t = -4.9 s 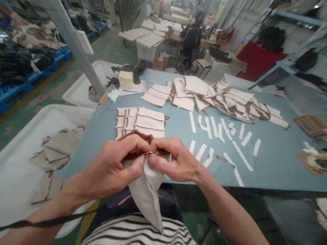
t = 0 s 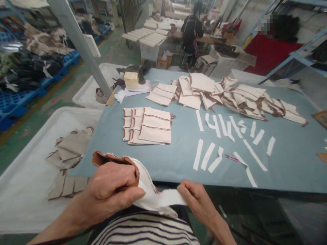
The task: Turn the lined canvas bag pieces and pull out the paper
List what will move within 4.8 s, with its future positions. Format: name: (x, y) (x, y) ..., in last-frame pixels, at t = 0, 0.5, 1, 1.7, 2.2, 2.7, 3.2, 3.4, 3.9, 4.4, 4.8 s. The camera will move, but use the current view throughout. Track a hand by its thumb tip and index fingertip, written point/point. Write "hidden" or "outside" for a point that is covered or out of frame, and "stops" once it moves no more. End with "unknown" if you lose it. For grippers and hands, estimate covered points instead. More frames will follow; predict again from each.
cream canvas bag with brown lining: (139, 181) (146, 180) (153, 159) (164, 166) (159, 168) (153, 168) (152, 161) (149, 163) (152, 160) (147, 159) (147, 164)
white paper strip: (166, 198) (160, 189) (151, 175) hidden hidden hidden hidden hidden hidden hidden hidden
left hand: (140, 182)/(123, 200) (156, 213)/(137, 238) (128, 145)/(129, 156) (157, 139)/(161, 142) (152, 137)/(155, 146) (149, 136)/(150, 145) (147, 131)/(148, 143) (145, 134)/(151, 140) (144, 134)/(151, 137) (148, 133)/(147, 145) (150, 124)/(140, 140)
right hand: (179, 184)/(186, 199) (166, 156)/(154, 158) (165, 140)/(163, 148) (162, 136)/(168, 144) (162, 140)/(166, 143) (156, 138)/(161, 141) (157, 134)/(159, 139) (155, 135)/(159, 140) (159, 137)/(160, 139) (158, 138)/(161, 141) (155, 135)/(161, 138)

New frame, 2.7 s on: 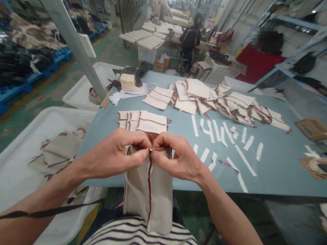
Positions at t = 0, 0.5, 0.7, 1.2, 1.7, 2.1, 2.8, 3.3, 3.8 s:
cream canvas bag with brown lining: (149, 186) (148, 179) (146, 180) (149, 177) (144, 178) (144, 183) (143, 184) (165, 180) (161, 176)
left hand: (146, 150)/(147, 159) (144, 146)/(144, 157) (142, 148)/(148, 153) (141, 147)/(148, 150) (146, 148)/(144, 161) (148, 138)/(135, 153) (127, 146)/(118, 163) (152, 154)/(153, 159) (154, 156)/(155, 166)
right hand: (153, 152)/(158, 155) (154, 148)/(157, 153) (152, 149)/(156, 154) (157, 151)/(158, 153) (156, 153)/(158, 156) (152, 150)/(158, 153) (165, 152)/(172, 155) (157, 160)/(164, 160) (164, 161)/(167, 163)

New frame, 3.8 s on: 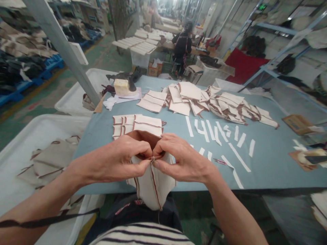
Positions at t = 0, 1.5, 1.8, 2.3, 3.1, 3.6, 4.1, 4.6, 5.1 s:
cream canvas bag with brown lining: (152, 176) (146, 185) (139, 186) (138, 182) (144, 189) (145, 187) (142, 187) (145, 189) (149, 185)
left hand: (145, 158)/(147, 167) (138, 161)/(136, 168) (137, 159)/(131, 166) (136, 151)/(130, 157) (134, 158)/(133, 165) (129, 156)/(135, 162) (133, 162)/(132, 170) (131, 161)/(132, 168) (140, 157)/(133, 167)
right hand: (156, 161)/(158, 163) (145, 158)/(149, 163) (146, 157)/(145, 161) (142, 148)/(143, 153) (144, 158)/(147, 161) (142, 159)/(147, 160) (140, 161)/(142, 162) (147, 163)/(146, 167) (151, 159)/(148, 165)

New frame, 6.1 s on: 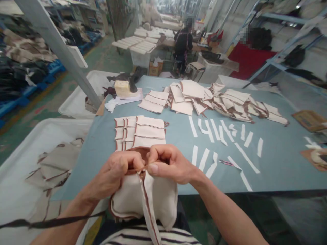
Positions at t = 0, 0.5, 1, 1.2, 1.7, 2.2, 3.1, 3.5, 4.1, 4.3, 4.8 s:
cream canvas bag with brown lining: (145, 194) (156, 194) (150, 192) (147, 191) (169, 195) (168, 194) (160, 191) (156, 189) (155, 185) (157, 184) (148, 178)
left hand: (132, 166)/(132, 182) (145, 171)/(137, 182) (132, 171)/(115, 187) (123, 161)/(115, 174) (150, 168)/(153, 165) (159, 165)/(155, 172) (149, 163)/(152, 167) (146, 159)/(153, 163) (144, 163)/(151, 163) (146, 164)/(147, 168) (147, 159)/(143, 167)
right hand: (143, 176)/(155, 171) (156, 173)/(160, 174) (161, 159)/(165, 160) (168, 159)/(174, 161) (165, 167)/(166, 172) (165, 167)/(167, 169) (159, 164)/(162, 165) (155, 161)/(156, 164) (154, 164)/(155, 166) (158, 163)/(156, 167) (156, 158)/(151, 163)

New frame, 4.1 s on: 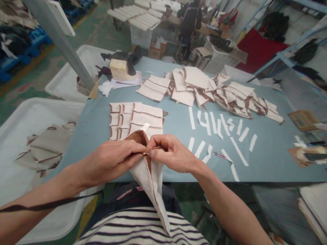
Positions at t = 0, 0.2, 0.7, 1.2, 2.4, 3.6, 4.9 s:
cream canvas bag with brown lining: (150, 177) (152, 177) (139, 172) (143, 175) (144, 162) (150, 190) (144, 168)
left hand: (139, 153)/(147, 154) (142, 154)/(142, 158) (143, 149)/(138, 157) (147, 150)/(135, 160) (156, 146)/(154, 158) (164, 171)/(155, 185) (105, 194)/(88, 217)
right hand: (150, 155)/(151, 157) (155, 155)/(153, 158) (153, 148)/(147, 154) (150, 146)/(160, 152) (150, 156)/(158, 154) (164, 165)/(138, 161) (148, 141)/(147, 143)

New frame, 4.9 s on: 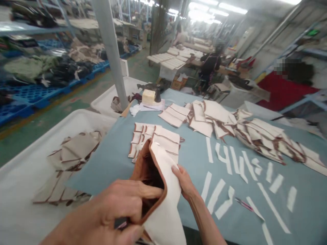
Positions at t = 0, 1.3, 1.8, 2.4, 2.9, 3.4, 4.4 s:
cream canvas bag with brown lining: (157, 194) hidden hidden (66, 157) (66, 157) (66, 157) (82, 158)
right hand: (171, 167)/(167, 168) (166, 190)/(166, 196) (166, 179)/(167, 178) (157, 161)/(158, 157) (155, 163)/(157, 158) (100, 143)/(101, 140) (101, 139)/(101, 141)

